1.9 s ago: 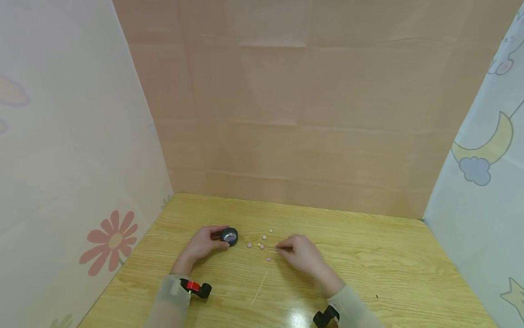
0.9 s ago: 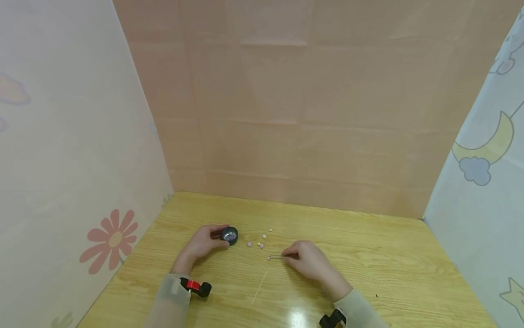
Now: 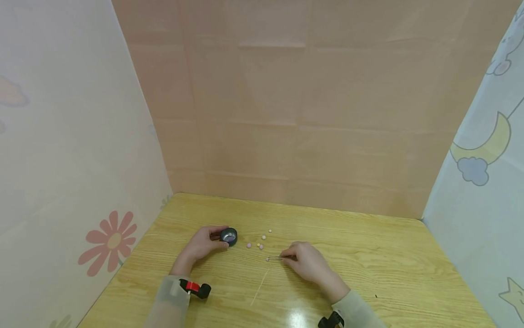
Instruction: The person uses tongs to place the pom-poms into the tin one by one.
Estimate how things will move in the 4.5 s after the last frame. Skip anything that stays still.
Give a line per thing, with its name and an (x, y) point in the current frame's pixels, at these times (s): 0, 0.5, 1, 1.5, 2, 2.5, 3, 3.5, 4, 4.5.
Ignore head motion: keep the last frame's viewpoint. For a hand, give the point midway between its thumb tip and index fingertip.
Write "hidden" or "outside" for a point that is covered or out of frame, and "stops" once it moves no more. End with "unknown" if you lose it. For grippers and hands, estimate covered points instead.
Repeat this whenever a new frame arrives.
small metal tongs: (280, 258) (281, 256) (277, 250) (264, 240) (250, 234) (245, 234) (245, 234) (246, 234) (249, 235) (250, 235)
pink pom-pom: (268, 259) (267, 257) (263, 249) (250, 240) (236, 235) (232, 236) (231, 237) hidden hidden hidden
right hand: (285, 262) (286, 261) (283, 255) (267, 246) (253, 240) (248, 239) (249, 239) (249, 239) stops

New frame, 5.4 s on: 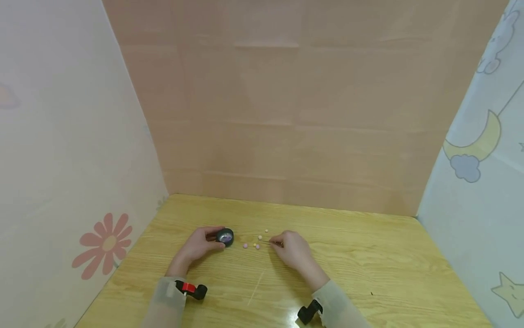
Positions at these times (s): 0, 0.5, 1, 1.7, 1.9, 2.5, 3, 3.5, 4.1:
small metal tongs: (269, 241) (270, 244) (269, 246) (271, 245) (271, 243) (271, 241) (270, 239) (264, 238) (251, 236)
lilac pom-pom: (258, 247) (258, 247) (258, 247) (258, 246) (258, 244) (259, 241) (257, 239) (252, 239) (238, 236)
right hand: (273, 247) (273, 249) (273, 252) (275, 250) (275, 248) (275, 246) (273, 244) (269, 244) (254, 241)

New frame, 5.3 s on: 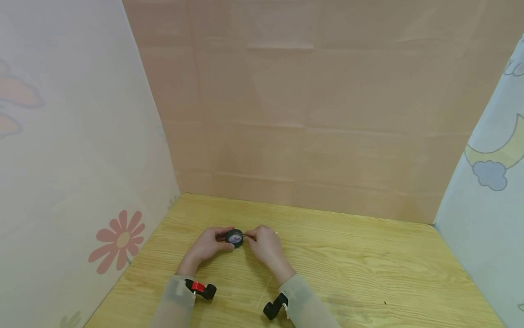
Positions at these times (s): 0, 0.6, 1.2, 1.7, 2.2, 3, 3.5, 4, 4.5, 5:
small metal tongs: (246, 235) (247, 235) (250, 233) (258, 232) (269, 234) (267, 245) stops
right hand: (248, 239) (248, 238) (252, 238) (261, 236) (272, 240) (271, 252) stops

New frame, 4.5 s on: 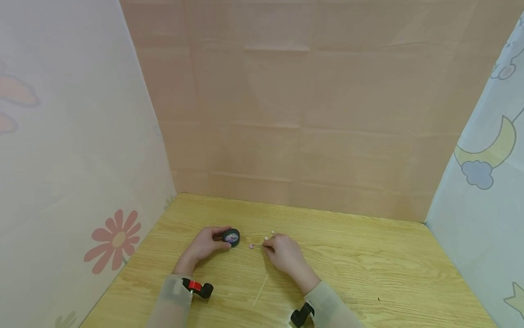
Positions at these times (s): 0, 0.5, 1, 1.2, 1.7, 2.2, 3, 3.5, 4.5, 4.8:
small metal tongs: (263, 245) (263, 246) (263, 246) (263, 245) (263, 243) (264, 242) (250, 234) (246, 235) (249, 233) (252, 232)
pink pom-pom: (251, 246) (251, 246) (251, 246) (251, 245) (251, 242) (251, 240) (237, 233) (234, 236) (233, 237) hidden
right hand: (266, 252) (267, 252) (266, 253) (266, 251) (266, 249) (267, 248) (253, 239) (250, 240) (253, 239) (255, 239)

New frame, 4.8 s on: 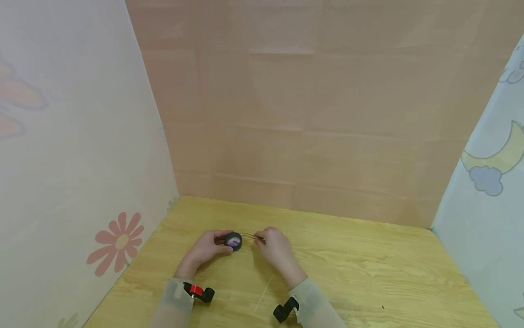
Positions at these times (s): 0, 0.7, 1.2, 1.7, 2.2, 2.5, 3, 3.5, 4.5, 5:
small metal tongs: (255, 236) (271, 239) (277, 249) (276, 252) (276, 251) (276, 251) (276, 250) (275, 249) (256, 242) (250, 239)
yellow pom-pom: hidden (264, 250) (264, 250) (264, 250) (264, 250) (265, 250) (264, 250) (262, 248) (243, 240) (237, 238)
right hand: (257, 242) (274, 245) (281, 255) (281, 257) (281, 257) (281, 257) (282, 256) (280, 256) (259, 246) (252, 243)

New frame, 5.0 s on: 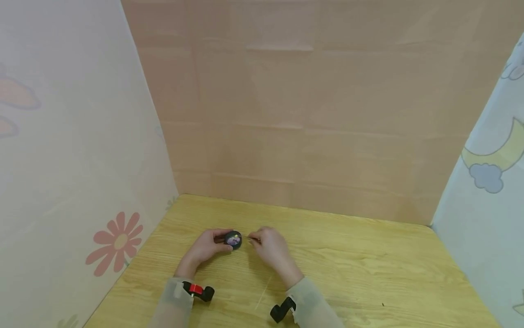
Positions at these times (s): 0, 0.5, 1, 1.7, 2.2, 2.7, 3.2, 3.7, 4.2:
small metal tongs: (249, 238) (248, 240) (248, 240) (250, 239) (255, 239) (271, 237) (280, 242) stops
right hand: (251, 242) (251, 244) (251, 244) (252, 244) (257, 243) (274, 243) (284, 248) stops

